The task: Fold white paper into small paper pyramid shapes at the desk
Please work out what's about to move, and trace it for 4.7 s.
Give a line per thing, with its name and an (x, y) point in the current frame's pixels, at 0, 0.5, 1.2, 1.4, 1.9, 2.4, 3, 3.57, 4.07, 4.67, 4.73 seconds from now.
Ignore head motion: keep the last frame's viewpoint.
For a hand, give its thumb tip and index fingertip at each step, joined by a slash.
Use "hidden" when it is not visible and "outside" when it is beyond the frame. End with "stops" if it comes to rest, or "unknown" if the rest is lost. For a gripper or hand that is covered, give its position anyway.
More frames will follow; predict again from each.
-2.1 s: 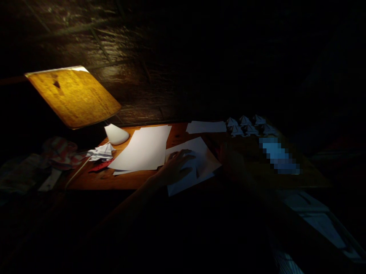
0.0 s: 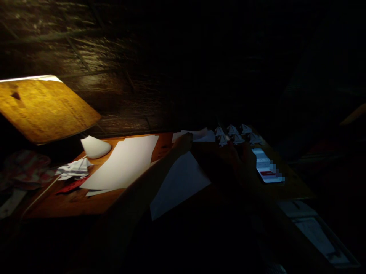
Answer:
red-handled scissors: (238, 153) (214, 126) (208, 131) (206, 131) (206, 129) (206, 131) (205, 136) (202, 137) (201, 137) stops
right hand: (231, 144)/(234, 150) (212, 125)/(212, 126) (210, 133)/(211, 132) (208, 134)/(210, 133) (209, 131)/(211, 130) (208, 132)/(210, 131) (206, 135)/(206, 133) (202, 136)/(201, 137) (204, 137)/(203, 137) (197, 137)/(198, 141) (194, 139)/(196, 144)

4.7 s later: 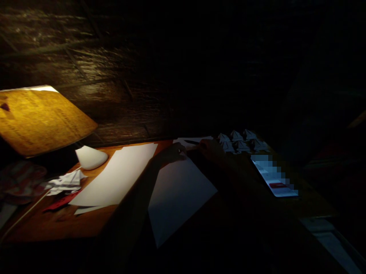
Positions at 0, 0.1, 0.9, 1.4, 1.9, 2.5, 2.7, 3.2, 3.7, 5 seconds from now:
white square paper sheet: (180, 192) (180, 189) (192, 194) (189, 173) (191, 171) (196, 188) (196, 191) (195, 196) (195, 196) (192, 144)
left hand: (186, 159)/(184, 156) (186, 155)/(181, 154) (188, 152)/(184, 156) (172, 139)/(172, 138) (173, 141)/(172, 137) (187, 157)/(183, 158) (188, 160)/(185, 161) (190, 163)/(183, 163) (189, 163)/(174, 162) (158, 132)/(168, 136)
right hand: (196, 145)/(198, 148) (193, 147)/(196, 152) (192, 154)/(192, 157) (204, 141)/(205, 146) (208, 135)/(210, 144) (201, 143)/(204, 150) (198, 149)/(201, 152) (197, 157)/(194, 158) (195, 157)/(197, 157) (221, 130)/(220, 137)

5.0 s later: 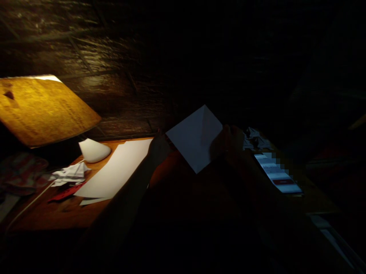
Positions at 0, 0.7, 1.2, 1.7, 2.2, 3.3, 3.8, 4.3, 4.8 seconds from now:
white square paper sheet: (198, 139) (195, 158) (197, 152) (188, 143) (186, 152) (191, 150) (196, 157) (195, 159) (195, 161)
left hand: (163, 127)/(172, 130) (171, 134)/(174, 134) (178, 139)/(181, 138) (170, 135)/(175, 134) (172, 132)/(180, 135) unknown
right hand: (225, 126)/(224, 134) (207, 136)/(209, 141) unknown

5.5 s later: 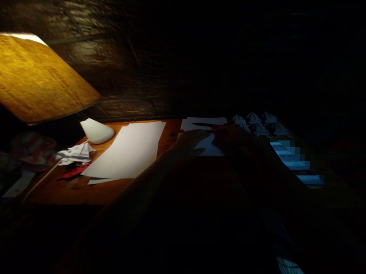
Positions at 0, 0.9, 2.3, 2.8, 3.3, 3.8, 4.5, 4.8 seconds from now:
right hand: (217, 139)/(212, 135) (219, 141)/(212, 136) (220, 141)/(213, 136) (221, 142)/(213, 136) (221, 142)/(213, 136) (221, 142)/(213, 136) (221, 145)/(212, 136) (221, 146)/(213, 135)

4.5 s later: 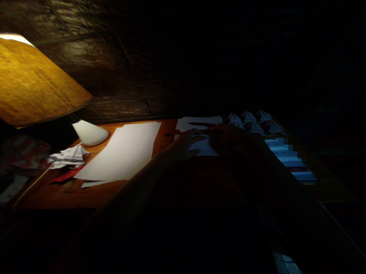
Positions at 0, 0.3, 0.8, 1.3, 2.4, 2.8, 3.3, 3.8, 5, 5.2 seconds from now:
left hand: (200, 151)/(208, 139) (196, 148)/(204, 139) (194, 148)/(203, 139) (194, 149)/(203, 140) (196, 150)/(204, 140) (195, 150)/(206, 145) (195, 149)/(206, 145) (194, 149)/(206, 146) (198, 151)/(207, 149) (198, 151)/(207, 149)

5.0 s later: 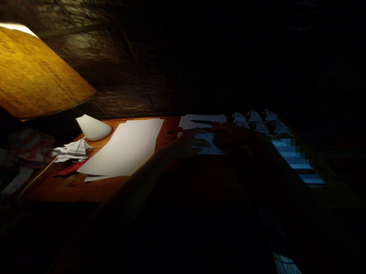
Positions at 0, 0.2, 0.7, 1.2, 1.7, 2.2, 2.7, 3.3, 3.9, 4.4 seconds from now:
left hand: (201, 149)/(210, 148) (200, 150)/(210, 148) (199, 149)/(209, 147) (198, 148)/(210, 134) stops
right hand: (218, 146)/(209, 132) (217, 146)/(209, 132) (217, 146)/(208, 132) (217, 145)/(207, 130) (217, 145)/(208, 129) (217, 147)/(208, 130) (216, 145)/(208, 131) (190, 159)/(202, 133) (196, 159)/(207, 136) (197, 156)/(207, 135)

